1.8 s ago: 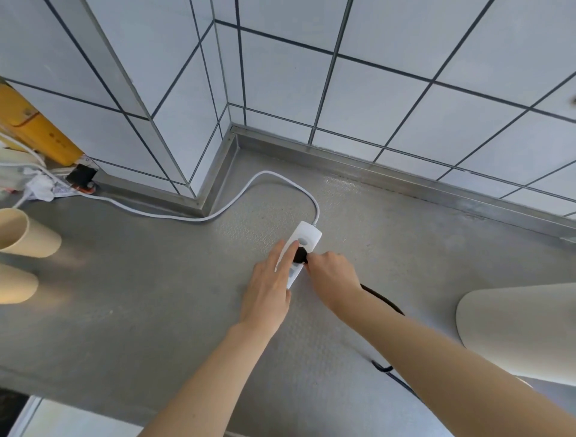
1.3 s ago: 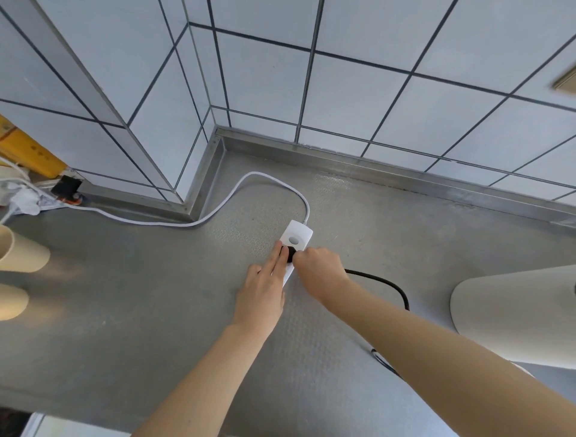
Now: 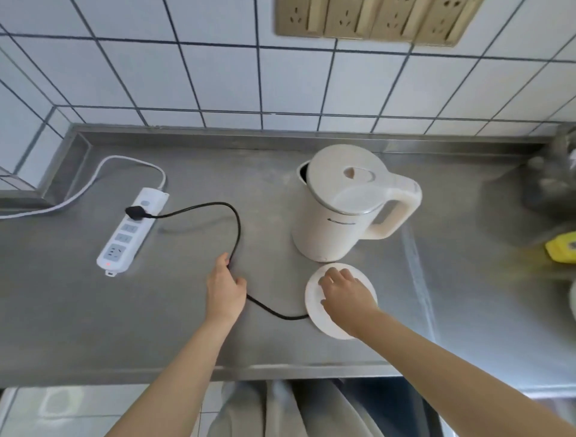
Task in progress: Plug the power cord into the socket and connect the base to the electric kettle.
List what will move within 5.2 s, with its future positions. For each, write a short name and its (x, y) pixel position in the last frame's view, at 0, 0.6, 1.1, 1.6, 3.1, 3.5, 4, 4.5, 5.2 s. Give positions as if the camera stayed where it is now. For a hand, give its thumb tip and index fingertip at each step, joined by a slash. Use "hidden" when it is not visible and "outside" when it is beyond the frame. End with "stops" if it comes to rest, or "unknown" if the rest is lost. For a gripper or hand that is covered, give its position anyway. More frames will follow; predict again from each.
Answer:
black power cord with plug: (232, 209) (243, 225) (256, 235) (262, 235) (267, 233) stops
round white kettle base: (340, 301) (385, 294) (420, 279) (427, 279) (468, 288) hidden hidden hidden hidden
white electric kettle: (340, 207) (340, 207) (340, 207) (340, 207) (425, 222) (471, 250) (465, 252) (457, 253) (452, 250)
left hand: (237, 282)/(227, 257) (279, 283)/(271, 267) (334, 300)/(334, 267) (323, 285)/(321, 266) (443, 268)/(410, 204) (509, 302)/(472, 228) (506, 305)/(473, 234) (509, 306)/(464, 236) (493, 301)/(463, 234)
right hand: (330, 297)/(324, 280) (399, 290)/(388, 284) (435, 277)/(426, 274) (442, 273)/(430, 264) (522, 224)/(528, 222) outside (573, 267)/outside (571, 267)/(575, 265) (568, 268)/outside

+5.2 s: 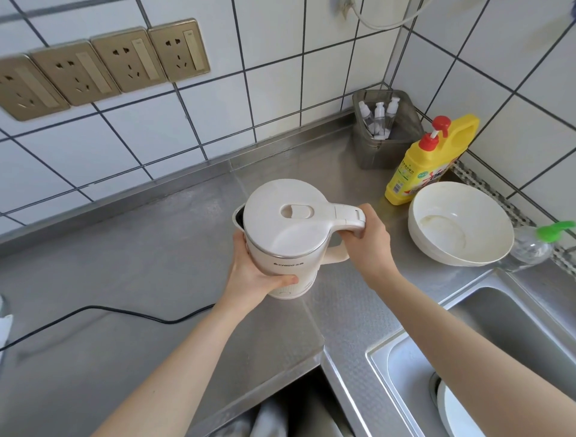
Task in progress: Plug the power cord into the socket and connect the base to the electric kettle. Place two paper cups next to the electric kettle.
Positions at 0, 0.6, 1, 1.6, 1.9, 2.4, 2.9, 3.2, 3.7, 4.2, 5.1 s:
white electric kettle: (288, 240) (285, 222) (284, 223) (281, 198) (285, 197) (292, 201) stops
left hand: (298, 282)/(259, 233) (291, 261)/(256, 208) (294, 261)/(256, 213) (285, 231)/(250, 185) (281, 228)/(249, 194) (207, 291)/(208, 279) outside outside outside outside outside
right hand: (343, 225)/(348, 222) (337, 207)/(343, 201) (335, 204)/(339, 200) (328, 183)/(334, 178) (331, 222)/(334, 217) (266, 281)/(265, 269) outside outside outside outside outside

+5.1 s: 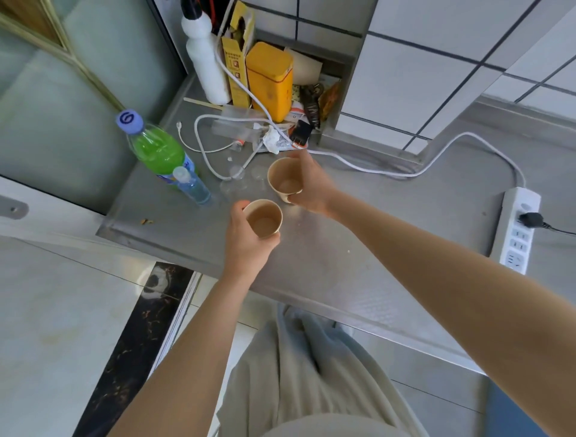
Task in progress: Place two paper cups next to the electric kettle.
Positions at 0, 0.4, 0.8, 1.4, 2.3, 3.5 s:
brown paper cup: (263, 220) (271, 222) (347, 253) (555, 394) outside outside
brown paper cup: (286, 178) (330, 213) (413, 272) outside outside outside
left hand: (280, 232)/(253, 204) (291, 238)/(266, 204) (365, 277)/(351, 235) outside outside outside
right hand: (284, 199)/(290, 156) (325, 233)/(342, 192) (410, 295)/(437, 259) outside outside outside

